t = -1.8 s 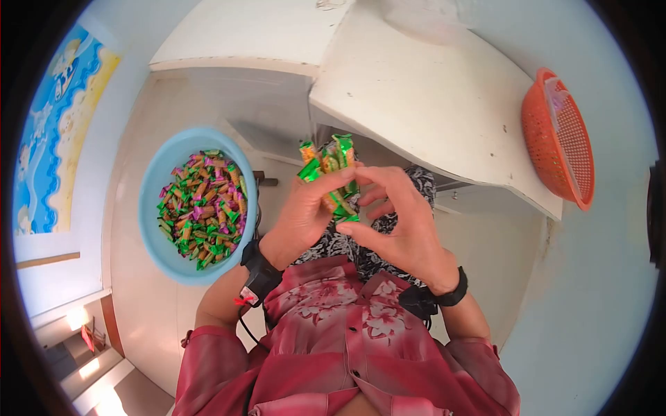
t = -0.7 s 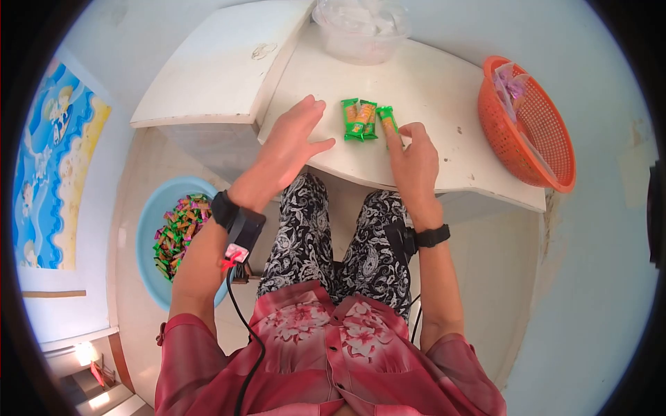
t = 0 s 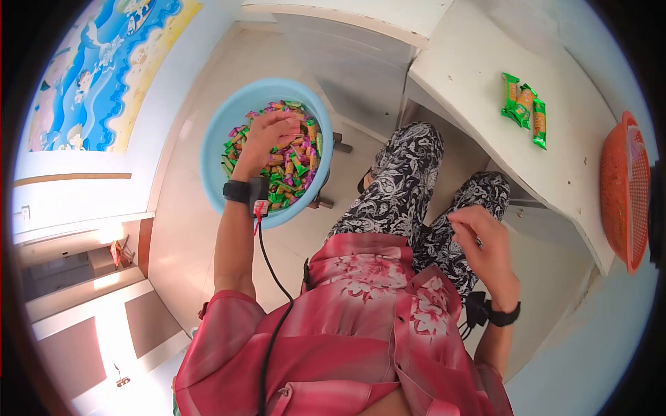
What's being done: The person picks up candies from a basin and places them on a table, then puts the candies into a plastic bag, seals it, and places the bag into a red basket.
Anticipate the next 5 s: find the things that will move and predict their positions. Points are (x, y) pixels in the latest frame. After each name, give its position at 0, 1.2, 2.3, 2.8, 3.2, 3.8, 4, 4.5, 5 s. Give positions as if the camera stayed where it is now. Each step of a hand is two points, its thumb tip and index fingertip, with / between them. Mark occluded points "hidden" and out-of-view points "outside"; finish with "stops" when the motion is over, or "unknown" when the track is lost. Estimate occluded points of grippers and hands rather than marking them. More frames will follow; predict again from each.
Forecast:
handful of green-wrapped candies: hidden (268, 172) (240, 158) (477, 133) (559, 142) (536, 101) (530, 94) (530, 99) (292, 97)
left hand: (290, 118)/(294, 114) (283, 200)/(284, 173) (234, 159)/(236, 148) (458, 121)/(468, 99) (564, 132)/(562, 124) (544, 89)/(544, 84) (538, 85)/(537, 82) (531, 85)/(534, 77) (294, 97)/(298, 89)
right hand: (459, 228)/(456, 218) (458, 269)/(453, 253) (458, 239)/(451, 231) (523, 199)/(539, 152) (575, 171)/(584, 141) (564, 158)/(580, 136) (579, 160)/(595, 140) (561, 152)/(565, 138) (583, 159)/(588, 153)

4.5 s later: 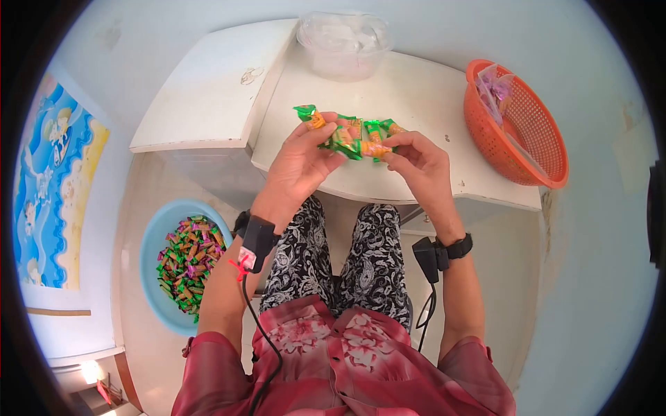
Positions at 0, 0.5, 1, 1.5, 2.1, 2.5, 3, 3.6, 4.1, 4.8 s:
small bunch of green-wrapped candies: (349, 128) (349, 128) (349, 128) (349, 128) (349, 128) (349, 128) (349, 128) (416, 140) stops
handful of green-wrapped candies: (335, 135) (183, 217) hidden hidden hidden hidden hidden hidden hidden hidden
clear plastic zip bag: hidden hidden hidden hidden (333, 22) (337, 27) (405, 65) (447, 130) (331, 172) (333, 188)
left hand: (326, 125)/(333, 115) (184, 217)/(186, 209) (205, 244)/(199, 229) (253, 234)/(255, 216) (242, 235)/(244, 222) (244, 239)/(245, 226) (305, 186)/(296, 146) (392, 149)/(389, 127) (320, 202)/(328, 203) (317, 207)/(321, 205)
right hand: (387, 156)/(386, 142) (430, 142)/(434, 134) (426, 138)/(430, 129) (388, 72)/(389, 68) (355, 20)/(354, 12) (364, 10)/(365, 9) (439, 100)/(436, 99) (473, 173)/(471, 165) (363, 207)/(356, 196) (355, 173)/(366, 164)

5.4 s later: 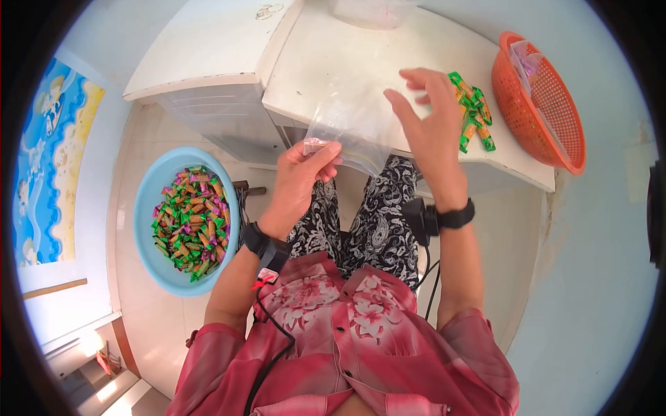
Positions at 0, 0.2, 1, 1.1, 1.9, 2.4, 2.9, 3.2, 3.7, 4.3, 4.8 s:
clear plastic zip bag: (351, 127) (350, 121) (367, 117) (367, 116) (381, 100) (380, 100) (379, 97) (380, 102) (376, 93) (381, 97) (378, 108)
green and orange wrapped candy: (467, 135) (467, 135) (467, 135) (467, 135) (467, 135) (469, 137) (425, 141) (404, 130) (353, 97) (359, 104) (356, 106)
left hand: (334, 146)/(336, 149) (338, 140)/(337, 145) (360, 146)/(352, 146) (359, 148)/(343, 142) (355, 122)/(362, 109) (358, 121)/(362, 112) (369, 110)/(370, 106) (385, 122)/(389, 117) (390, 133)/(394, 127) (338, 97)/(355, 91) (324, 98)/(353, 92)
right hand: (385, 97)/(399, 80) (365, 155)/(375, 133) (400, 112)/(405, 109) (399, 110)/(402, 106) (422, 127)/(429, 116) (454, 143)/(472, 133) (427, 161)/(437, 152) (401, 143)/(407, 134) (392, 136)/(389, 114) (389, 117)/(387, 120) (407, 126)/(396, 127)

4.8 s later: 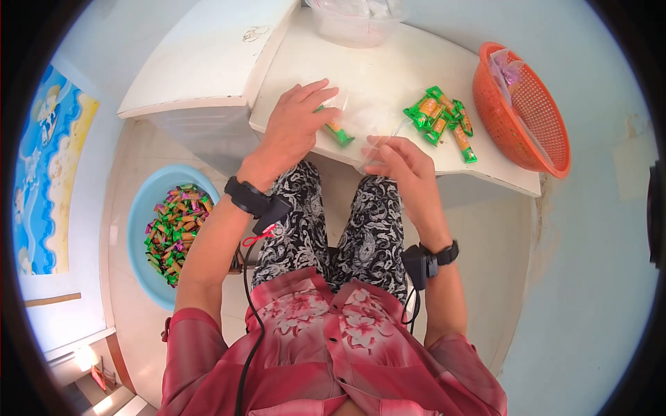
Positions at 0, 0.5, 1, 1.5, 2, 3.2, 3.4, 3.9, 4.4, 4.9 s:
green and orange wrapped candy: (462, 141) (462, 141) (461, 143) (411, 175) (373, 151) (345, 127) (361, 124) stops
green and orange wrapped candy: hidden hidden hidden hidden hidden (418, 117) (418, 117) (420, 118) (433, 124) (400, 151)
left hand: (307, 119)/(335, 112) (312, 110)/(331, 97) (343, 162)/(345, 134) (348, 151)/(354, 139) (358, 154)/(365, 147) (311, 122)/(323, 86) (305, 123)/(329, 84) (346, 142)/(348, 114) (363, 150)/(360, 141) (372, 139)/(372, 135)
right hand: (387, 143)/(377, 144) (455, 151)/(463, 142) (460, 156)/(470, 148) (414, 194)/(425, 185) (375, 164)/(386, 158) (371, 149)/(362, 141) (375, 148)/(369, 141) (418, 120)/(433, 108) (441, 150)/(448, 138) (405, 176)/(409, 164)

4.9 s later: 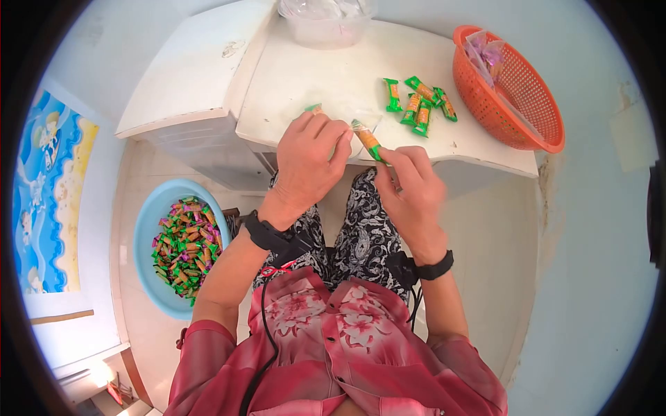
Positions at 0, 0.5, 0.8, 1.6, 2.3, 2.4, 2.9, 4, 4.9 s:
clear plastic zip bag: (338, 120) (337, 118) (334, 130) (341, 134) (346, 127) (347, 127) (348, 123) (343, 129) (346, 129)
green and orange wrapped candy: (368, 141) (332, 117) (338, 118) stops
green and orange wrapped candy: (423, 118) (423, 118) (423, 118) (423, 118) (431, 125) (432, 127) (382, 164) (348, 114) (348, 114)
left hand: (345, 134)/(344, 130) (344, 147)/(348, 132) (297, 139)/(290, 106) (297, 129)/(293, 91) (350, 156)/(348, 136) (346, 151)/(345, 136) (352, 136)/(352, 131) (300, 92)/(298, 74) (311, 100)/(307, 83)
right hand: (382, 167)/(383, 153) (359, 142)/(359, 129) (365, 143)/(359, 117) (402, 145)/(407, 132) (432, 136)/(439, 129) (434, 143)/(440, 136) (389, 180)/(396, 171) (381, 156)/(385, 137) (384, 140)/(390, 125)

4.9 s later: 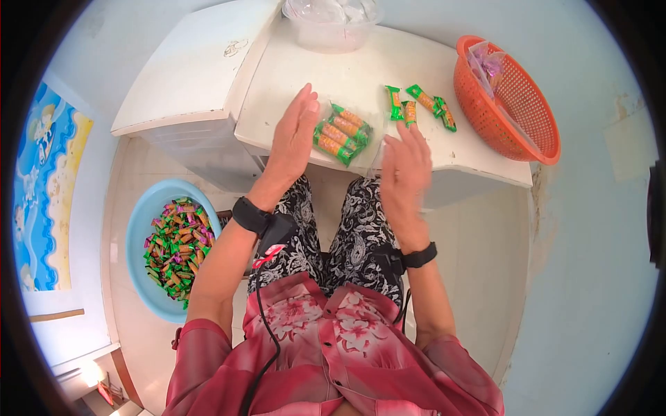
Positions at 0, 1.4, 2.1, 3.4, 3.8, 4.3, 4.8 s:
green and orange wrapped candy: (410, 113) (363, 157) (342, 155) hidden hidden hidden hidden
green and orange wrapped candy: (394, 103) (394, 103) (394, 103) (389, 100) (408, 121) (376, 171) (351, 153)
left hand: (315, 105)/(311, 88) (348, 170)/(348, 168) (297, 140)/(300, 107) (351, 160)/(346, 137) (348, 164)/(340, 146) (340, 154)/(338, 148) (337, 152)/(335, 147)
right hand: (386, 149)/(392, 134) (370, 175)/(378, 161) (353, 170)/(355, 152) (392, 117)/(401, 109) (416, 143)/(420, 136) (390, 184)/(392, 179) (359, 150)/(357, 146)

